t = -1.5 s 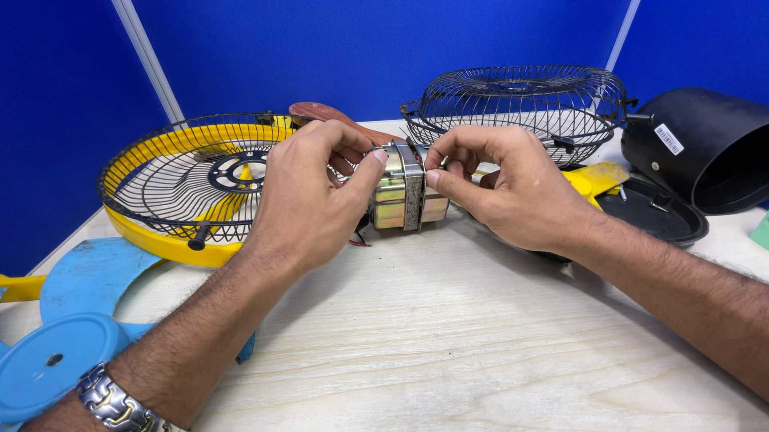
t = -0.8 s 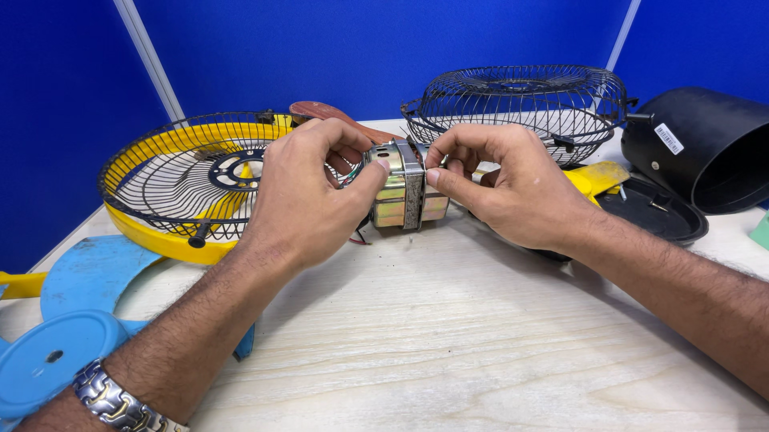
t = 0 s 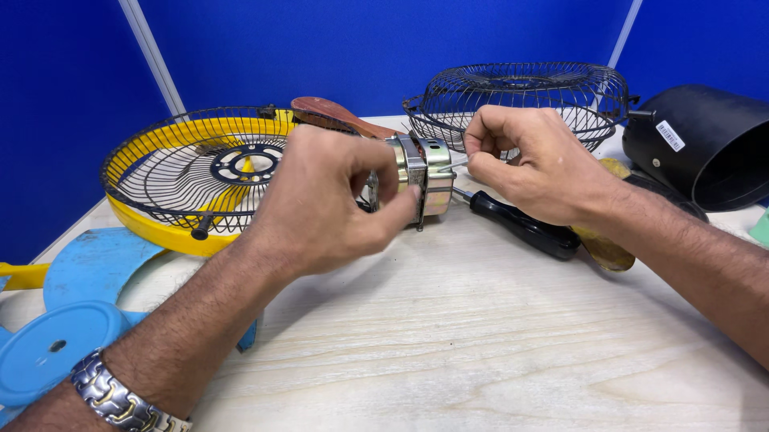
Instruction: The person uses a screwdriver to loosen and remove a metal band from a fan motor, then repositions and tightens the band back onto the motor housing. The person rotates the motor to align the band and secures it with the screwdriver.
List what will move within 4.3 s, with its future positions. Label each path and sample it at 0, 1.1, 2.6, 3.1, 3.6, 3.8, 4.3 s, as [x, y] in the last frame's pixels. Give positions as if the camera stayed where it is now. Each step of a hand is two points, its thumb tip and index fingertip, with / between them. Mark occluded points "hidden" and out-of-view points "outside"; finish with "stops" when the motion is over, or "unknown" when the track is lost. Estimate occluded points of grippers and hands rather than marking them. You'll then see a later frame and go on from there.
long silver bolt: [458, 163] [467, 200] [454, 242] [519, 191] [631, 192] [632, 196] [636, 210]
left hand: [393, 199]/[369, 209] [445, 275]/[422, 242] [432, 262]/[414, 250] [426, 249]/[407, 243] [398, 202]/[385, 216] [388, 197]/[371, 207] [382, 206]/[357, 96]
right hand: [478, 161]/[484, 165] [480, 206]/[493, 205] [457, 254]/[469, 242] [517, 205]/[539, 203] [642, 198]/[656, 186] [623, 197]/[638, 181] [560, 188]/[575, 184]

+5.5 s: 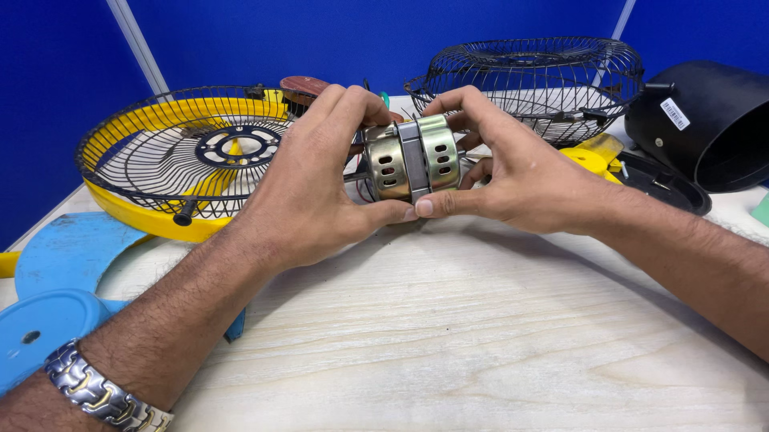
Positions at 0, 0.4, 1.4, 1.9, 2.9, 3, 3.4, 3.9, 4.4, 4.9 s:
metal fan motor: [411, 158] [403, 150] [404, 148] [404, 148] [395, 143] stops
black-handled screwdriver: hidden hidden hidden hidden [518, 112] [523, 71] [532, 87] [531, 86] [528, 88] [531, 72]
left hand: [411, 213]/[384, 129] [406, 195]/[379, 121] [409, 198]/[377, 132] [410, 196]/[380, 118] [391, 188]/[380, 98] [389, 188]/[382, 95] [386, 190]/[387, 98] [386, 185]/[375, 104] [385, 183]/[377, 114] [387, 185]/[367, 106]
right hand: [419, 211]/[420, 118] [416, 190]/[415, 113] [416, 186]/[403, 112] [416, 185]/[403, 111] [530, 103]/[539, 123] [552, 67]/[540, 89] [560, 71]/[558, 101] [562, 70]/[555, 102] [553, 75]/[544, 85] [578, 18]/[550, 47]

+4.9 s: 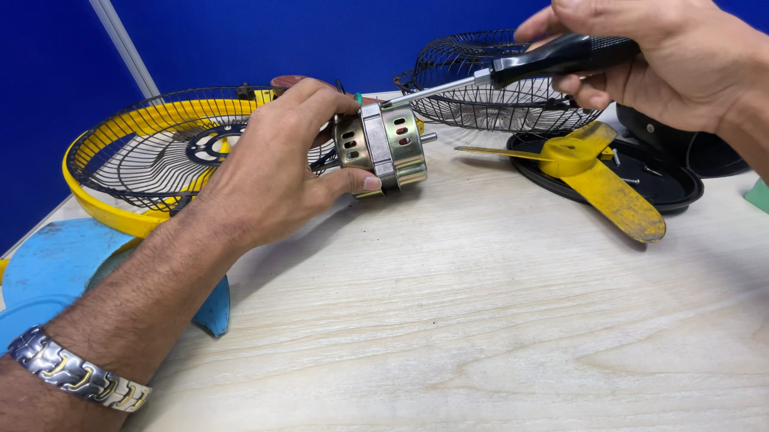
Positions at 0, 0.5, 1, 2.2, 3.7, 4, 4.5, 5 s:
black-handled screwdriver: [514, 70] [510, 56] [509, 59] [516, 50] [507, 52] [510, 65] stops
right hand: [555, 13]/[532, 43] [570, 15]/[557, 33] [566, 38]/[562, 29] outside [586, 19]/[560, 36] [567, 18]/[554, 53] [564, 19]/[550, 47] [570, 5]/[537, 39]

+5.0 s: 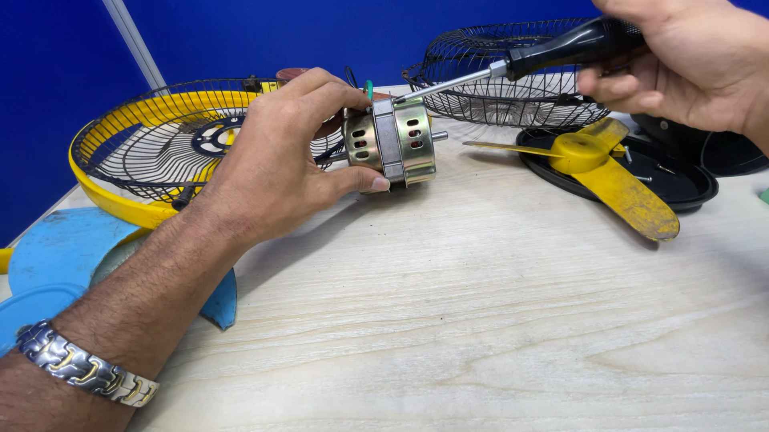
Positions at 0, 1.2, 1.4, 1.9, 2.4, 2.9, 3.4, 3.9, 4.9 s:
metal fan motor: [389, 143] [380, 147] [379, 149] [375, 153] [375, 152] stops
black-handled screwdriver: [524, 62] [531, 83] [534, 85] [533, 86] [531, 78] [527, 81] [525, 92] [522, 94] [545, 195]
left hand: [385, 186]/[369, 110] [374, 195]/[359, 114] [374, 195]/[359, 115] [371, 199]/[352, 116] [372, 196]/[356, 114] [364, 191]/[351, 111] [367, 190]/[349, 109] [368, 193]/[353, 112] [374, 194]/[349, 105]
right hand: outside/[556, 31] [541, 88]/[541, 93] [555, 50]/[541, 93] [553, 51]/[532, 100] [545, 69]/[529, 84] [531, 63]/[516, 73] [526, 106]/[523, 95] [524, 125]/[519, 92] [501, 202]/[534, 181]

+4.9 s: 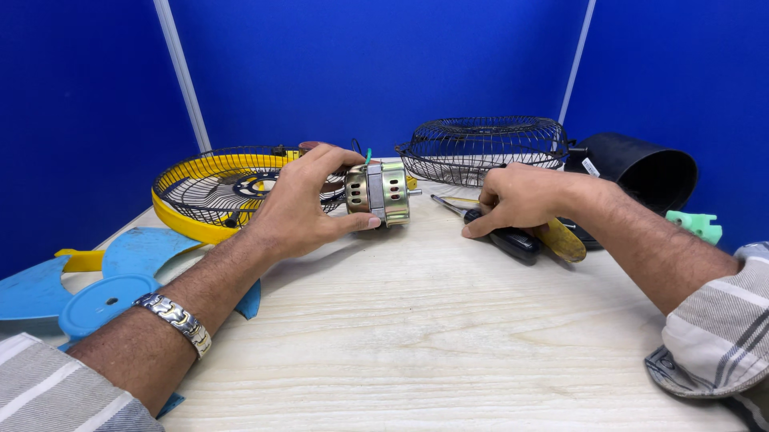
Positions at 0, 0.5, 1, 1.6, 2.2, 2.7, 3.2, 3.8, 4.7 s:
black-handled screwdriver: [493, 229] [507, 250] hidden hidden hidden hidden hidden hidden hidden
right hand: [469, 238]/[496, 225] [393, 195]/[386, 158] [392, 213]/[380, 170] [395, 216]/[383, 169] [397, 216]/[383, 169] stops

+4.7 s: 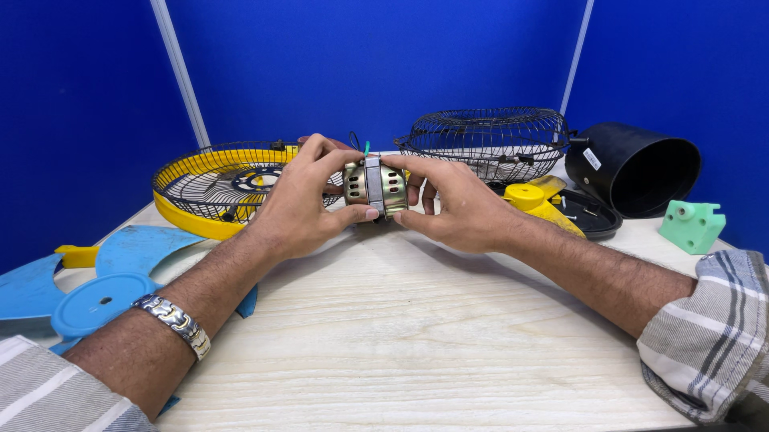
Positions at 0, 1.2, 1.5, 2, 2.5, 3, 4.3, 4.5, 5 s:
metal fan motor: [375, 187] [376, 187] [375, 187] [377, 187] [381, 185] [397, 198] stops
left hand: [377, 214]/[363, 156] [376, 213]/[357, 153] [375, 212]/[356, 144] [373, 216]/[357, 157] [385, 221]/[364, 161] [394, 240]/[379, 157] [388, 230]/[377, 160] [385, 221]/[376, 162] [397, 205]/[370, 165]
right hand: [397, 216]/[381, 158] [396, 218]/[381, 159] [396, 219]/[382, 157] [397, 220]/[381, 157] [389, 213]/[385, 160] [385, 218]/[383, 169] [388, 226]/[382, 178] [393, 217]/[390, 176] [400, 190]/[398, 158]

